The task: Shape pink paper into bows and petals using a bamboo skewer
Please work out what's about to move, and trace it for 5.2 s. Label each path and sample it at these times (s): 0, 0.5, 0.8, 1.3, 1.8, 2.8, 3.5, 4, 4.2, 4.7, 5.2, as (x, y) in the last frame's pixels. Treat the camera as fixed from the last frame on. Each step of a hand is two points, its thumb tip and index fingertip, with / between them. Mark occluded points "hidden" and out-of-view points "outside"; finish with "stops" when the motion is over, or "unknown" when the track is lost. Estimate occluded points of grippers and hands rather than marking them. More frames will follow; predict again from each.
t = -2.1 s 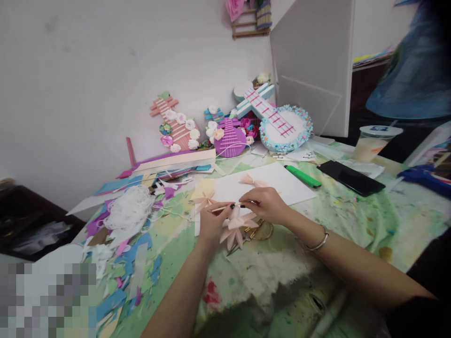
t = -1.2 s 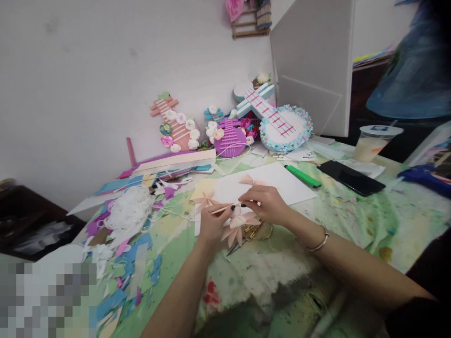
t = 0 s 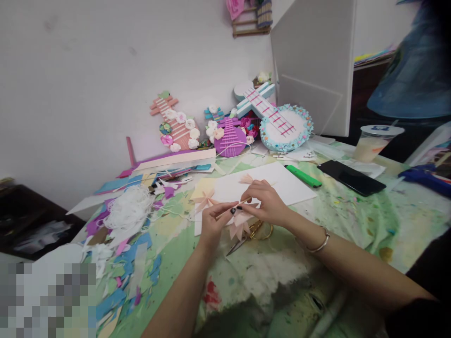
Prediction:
pink folded paper flower: (238, 223) (239, 223) (239, 222) (239, 214) (238, 214) (237, 211) stops
bamboo skewer: (233, 208) (236, 209) (236, 208) (236, 206) stops

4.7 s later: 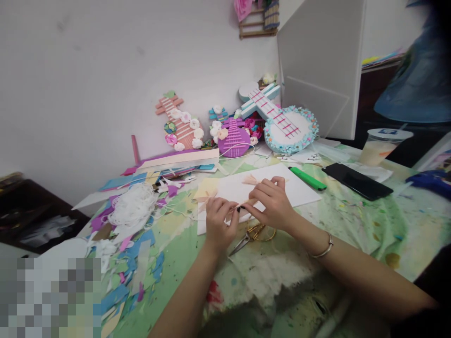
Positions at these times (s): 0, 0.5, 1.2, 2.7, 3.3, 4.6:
pink folded paper flower: (240, 212) (240, 209) (240, 200) (240, 199) (241, 205) (242, 207)

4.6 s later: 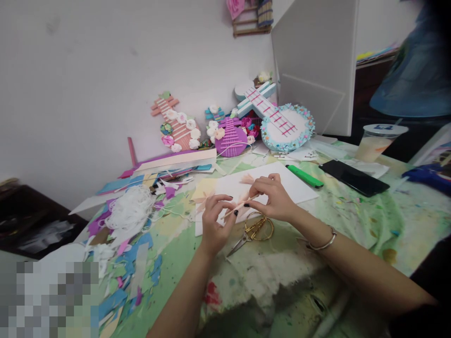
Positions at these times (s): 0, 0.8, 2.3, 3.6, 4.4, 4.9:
bamboo skewer: (239, 206) (238, 204) (241, 196) (240, 198) (236, 202) (236, 204)
left hand: (234, 210)/(235, 211) (233, 209)/(237, 210) (234, 207)/(233, 207) (240, 211)/(240, 208) (227, 217)/(234, 200) (232, 220)/(240, 204)

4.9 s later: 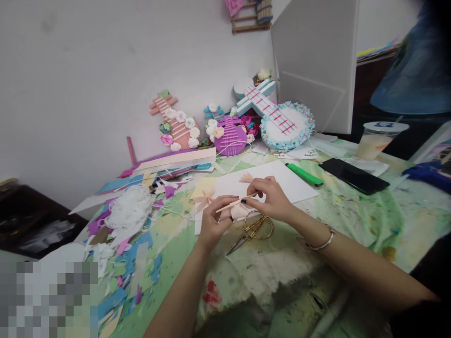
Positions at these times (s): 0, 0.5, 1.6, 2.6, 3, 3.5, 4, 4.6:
pink folded paper flower: (239, 210) (239, 210) (237, 210) (237, 209) (234, 209) (215, 204) (242, 227) (242, 227)
bamboo skewer: (235, 203) (235, 203) (238, 194) (238, 195) (235, 197) (256, 187) (241, 187) (239, 189)
left hand: (232, 219)/(239, 203) (237, 218)/(237, 204) (234, 220)/(235, 198) (233, 212)/(232, 202) (233, 207)/(231, 197) (216, 199)/(214, 195) (246, 217)/(248, 215) (247, 219)/(249, 218)
right hand: (243, 199)/(251, 199) (244, 199)/(251, 199) (244, 197)/(249, 199) (243, 197)/(248, 199) (242, 199)/(243, 201) (259, 191)/(260, 191) (243, 209)/(243, 206) (243, 212)/(245, 207)

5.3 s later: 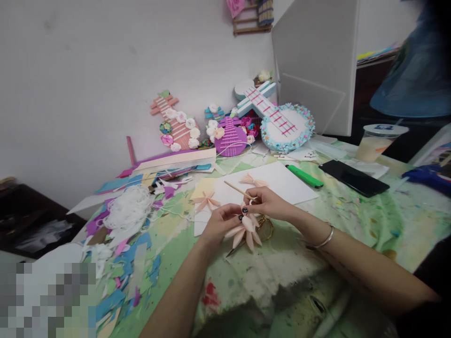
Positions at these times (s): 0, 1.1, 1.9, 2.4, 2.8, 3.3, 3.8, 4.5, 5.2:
pink folded paper flower: (245, 228) (242, 228) (243, 226) (243, 224) (243, 223) (240, 220) (239, 221) (236, 216) (232, 216)
bamboo skewer: (240, 191) (234, 199) (233, 196) (236, 193) (239, 189) (237, 191) (237, 190) (238, 192) (243, 201)
left hand: (245, 218)/(244, 211) (245, 217)/(239, 212) (248, 217)/(237, 214) (245, 214)/(237, 212) (244, 214)/(240, 214) (238, 210)/(236, 212) (240, 211)/(237, 210) (228, 201)/(231, 205) (232, 204)/(230, 207)
right hand: (243, 211)/(248, 208) (240, 212)/(246, 208) (246, 211)/(245, 210) (244, 208)/(244, 208) (242, 206)/(244, 205) (243, 204)/(244, 201) (241, 207)/(243, 206) (239, 208)/(241, 207) (240, 213)/(241, 214)

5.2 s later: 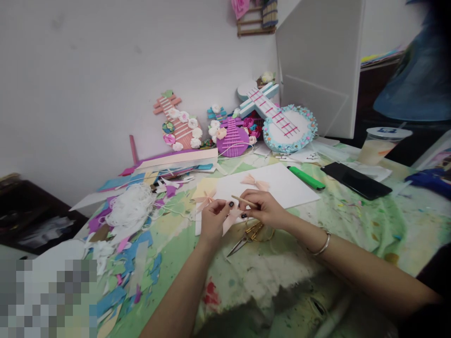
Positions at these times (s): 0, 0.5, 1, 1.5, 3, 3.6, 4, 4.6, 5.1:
pink folded paper flower: (234, 216) (234, 219) (233, 220) (241, 217) (238, 216) (240, 221) stops
bamboo skewer: (245, 201) (253, 217) (252, 213) (255, 188) (237, 191) (231, 204) stops
left hand: (234, 204)/(232, 207) (237, 208)/(233, 209) (237, 205)/(231, 209) (238, 207)/(235, 201) (236, 206)/(237, 206) stops
right hand: (242, 213)/(243, 214) (245, 218)/(243, 219) (242, 217)/(243, 218) (243, 203)/(247, 202) (242, 202)/(239, 203) (248, 205)/(236, 201) (251, 205)/(237, 204) (249, 207)/(236, 203) (248, 207)/(234, 204)

